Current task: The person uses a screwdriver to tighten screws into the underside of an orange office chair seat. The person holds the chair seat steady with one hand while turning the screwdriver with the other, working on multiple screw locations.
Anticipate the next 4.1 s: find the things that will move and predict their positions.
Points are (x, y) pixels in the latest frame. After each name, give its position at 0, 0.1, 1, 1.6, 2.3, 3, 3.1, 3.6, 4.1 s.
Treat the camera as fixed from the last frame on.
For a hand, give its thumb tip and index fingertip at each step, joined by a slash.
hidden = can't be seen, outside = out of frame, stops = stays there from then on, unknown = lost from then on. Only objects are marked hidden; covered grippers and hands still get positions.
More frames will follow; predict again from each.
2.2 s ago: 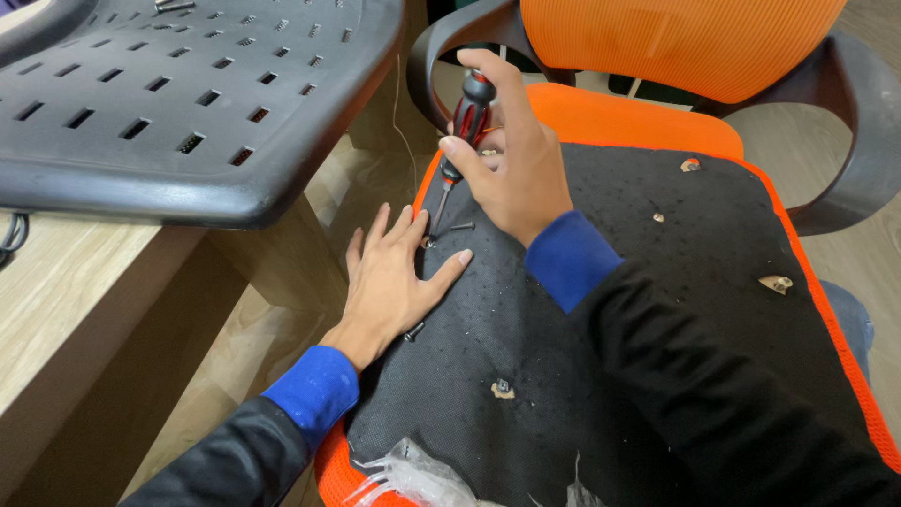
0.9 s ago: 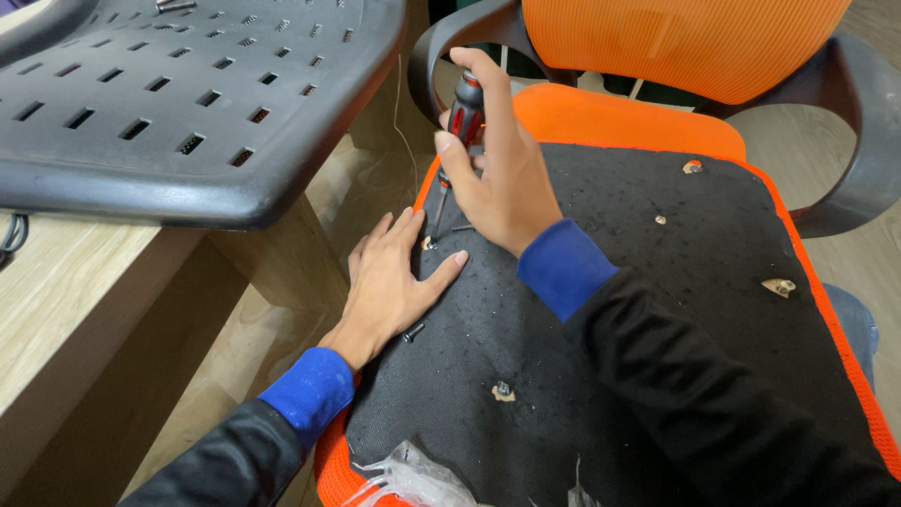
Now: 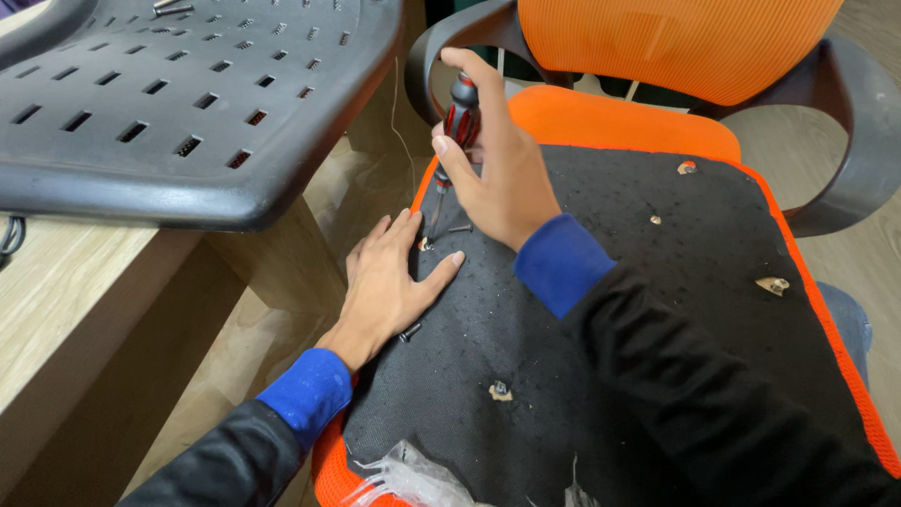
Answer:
red and black screwdriver: (452, 141) (451, 145) (574, 162) (618, 161) (632, 163) (678, 182) (680, 183) (673, 185) (669, 189)
left hand: (458, 264)/(413, 214) (458, 262)/(413, 214) (439, 335)/(420, 282) (415, 326)/(408, 295) (417, 328)/(418, 299) (442, 332)/(429, 321) (442, 329)/(429, 321) (437, 309)/(425, 304) (434, 286)/(418, 284)
right hand: (438, 141)/(454, 59) (441, 142)/(452, 51) (611, 131)/(641, 114) (658, 147)/(655, 149) (677, 143)/(683, 144) (725, 161)/(722, 165) (725, 161)/(719, 164) (720, 162)/(717, 160) (717, 167)/(716, 161)

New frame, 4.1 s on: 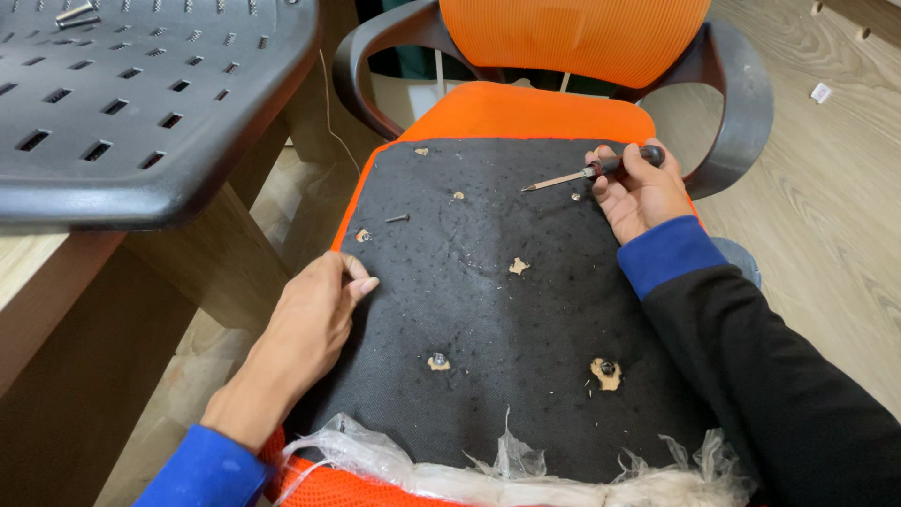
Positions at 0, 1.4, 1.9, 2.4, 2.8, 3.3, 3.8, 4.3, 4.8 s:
red and black screwdriver: (597, 169) (597, 168) (597, 168) (596, 166) (596, 166) (558, 131) (499, 115) (511, 113) (524, 126)
left hand: (372, 280)/(357, 280) (469, 178)/(477, 186) (467, 178)/(466, 175) (460, 179)/(466, 171) (467, 183)/(460, 174) (457, 192)/(457, 161) (454, 192)/(454, 167) (459, 191)/(452, 185) (461, 193)/(455, 187)
right hand: (635, 144)/(635, 139) (631, 141)/(629, 132) (636, 141)/(636, 132) (635, 142)/(638, 131) (633, 142)/(640, 129) (565, 117)/(621, 52) (506, 106)/(544, 30) (520, 100)/(563, 36) (537, 109)/(592, 49)

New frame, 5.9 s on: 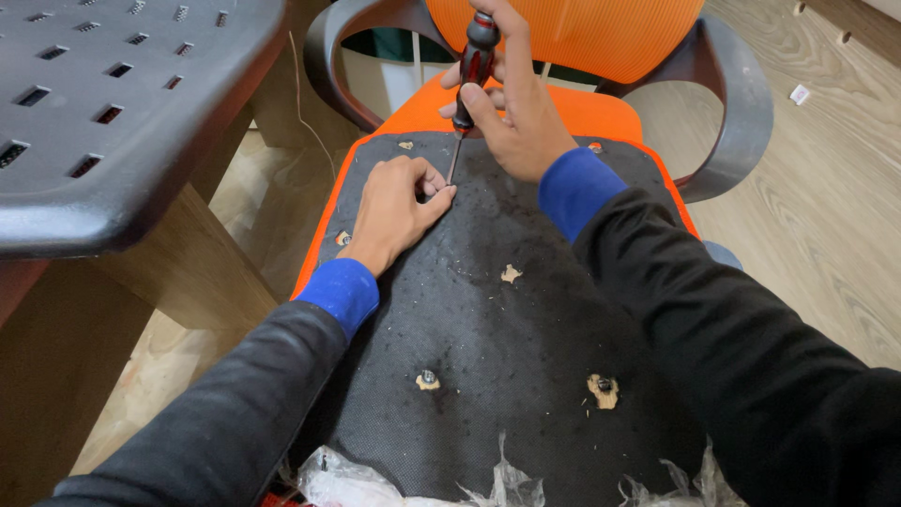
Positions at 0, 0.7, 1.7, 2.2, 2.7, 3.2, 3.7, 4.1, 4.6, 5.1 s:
red and black screwdriver: (466, 104) (452, 107) (473, 98) (451, 91) (444, 80) (450, 75) (465, 82) (468, 85) (472, 84) (467, 90)
left hand: (450, 193)/(434, 190) (454, 191)/(444, 186) (455, 192)/(428, 164) (454, 191)/(431, 161) (455, 189)/(430, 158) (457, 191)/(433, 158) (468, 212)/(435, 167) (467, 210)/(434, 168) (466, 210)/(434, 172) (445, 199)/(432, 172)
right hand: (467, 91)/(483, 13) (443, 96)/(459, 16) (464, 87)/outside (445, 88)/outside (431, 82)/outside (436, 71)/outside (456, 82)/outside (450, 83)/outside (459, 81)/outside (452, 99)/outside

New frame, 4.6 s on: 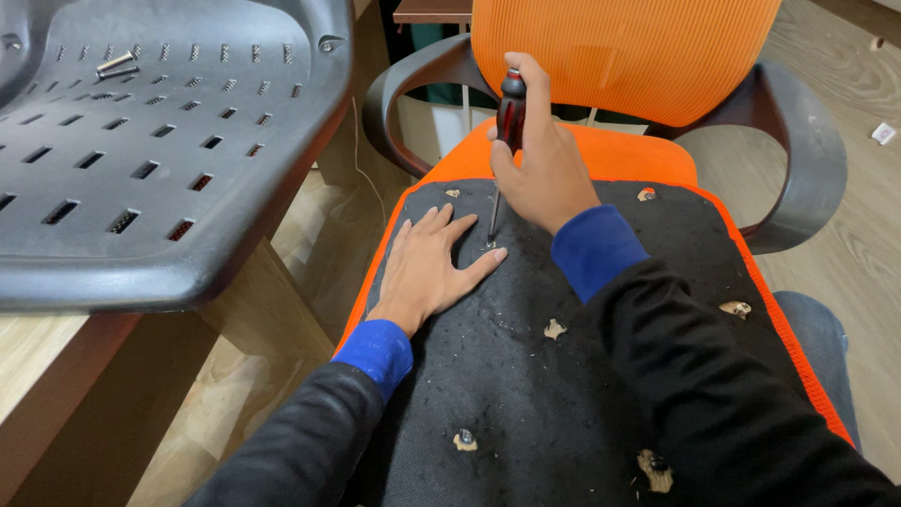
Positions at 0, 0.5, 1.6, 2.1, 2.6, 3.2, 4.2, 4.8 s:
left hand: (501, 258)/(470, 220) (481, 247)/(468, 220) stops
right hand: (495, 142)/(511, 57) (488, 159)/(507, 63) (535, 96)/(509, 110) (505, 104)/(505, 99) (518, 113)/(505, 97) (529, 107)/(522, 101) (513, 108)/(515, 105) (507, 107)/(518, 103)

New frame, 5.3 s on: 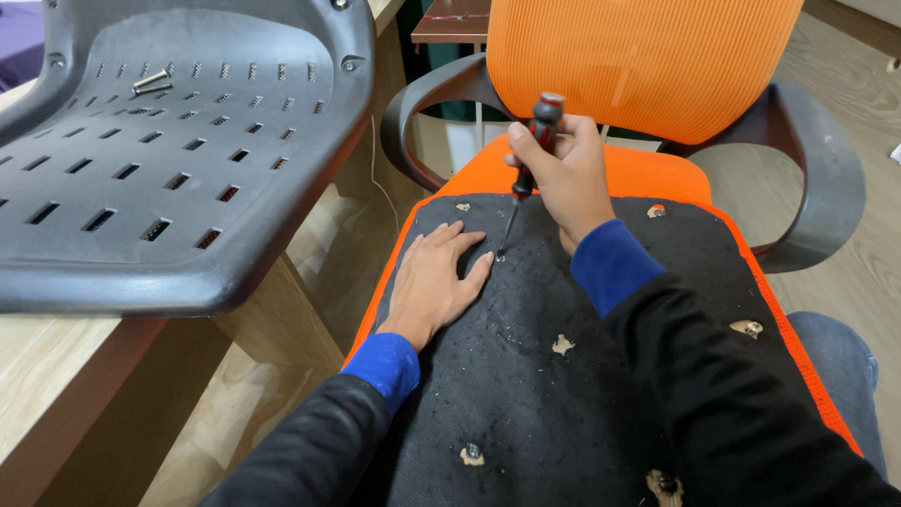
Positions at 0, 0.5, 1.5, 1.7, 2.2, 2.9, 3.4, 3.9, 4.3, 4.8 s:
left hand: (489, 260)/(479, 235) (488, 261)/(478, 238) (495, 272)/(491, 254) (494, 272)/(490, 254) (498, 275)/(494, 255) (498, 276)/(496, 257) (501, 278)/(499, 259) (503, 280)/(499, 262) stops
right hand: (521, 130)/(537, 125) (519, 135)/(536, 128) (517, 131)/(532, 130) (536, 130)/(528, 134) (532, 120)/(531, 130) (530, 122)/(536, 129) (509, 147)/(524, 144) (517, 138)/(516, 134) (527, 129)/(525, 129) (516, 135)/(521, 139)

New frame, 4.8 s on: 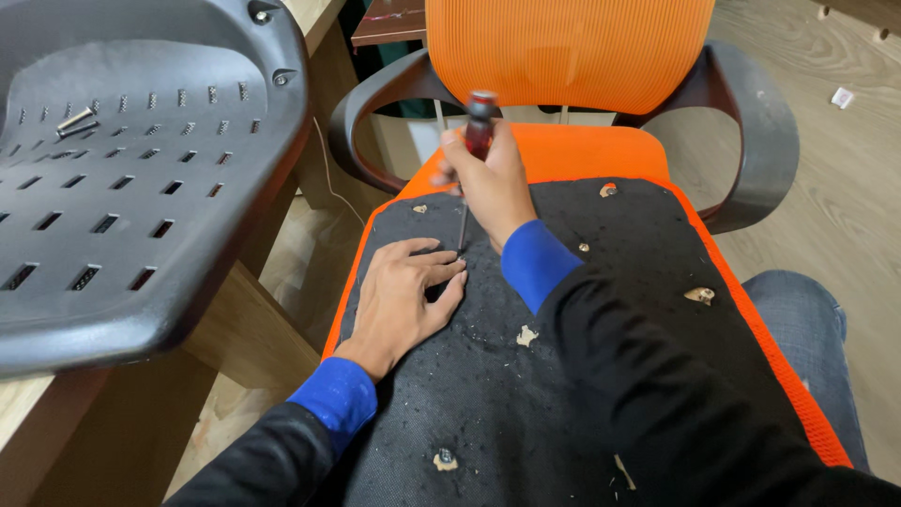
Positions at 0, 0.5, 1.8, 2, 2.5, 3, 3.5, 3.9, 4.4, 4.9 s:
right hand: (449, 130)/(458, 134) (461, 117)/(469, 123) (480, 107)/(460, 114) (468, 116)/(460, 119) (457, 122)/(458, 123) (458, 134)/(465, 126) (486, 111)/(475, 115) (464, 114)/(480, 101) (458, 127)/(476, 120) (480, 121)/(465, 129)

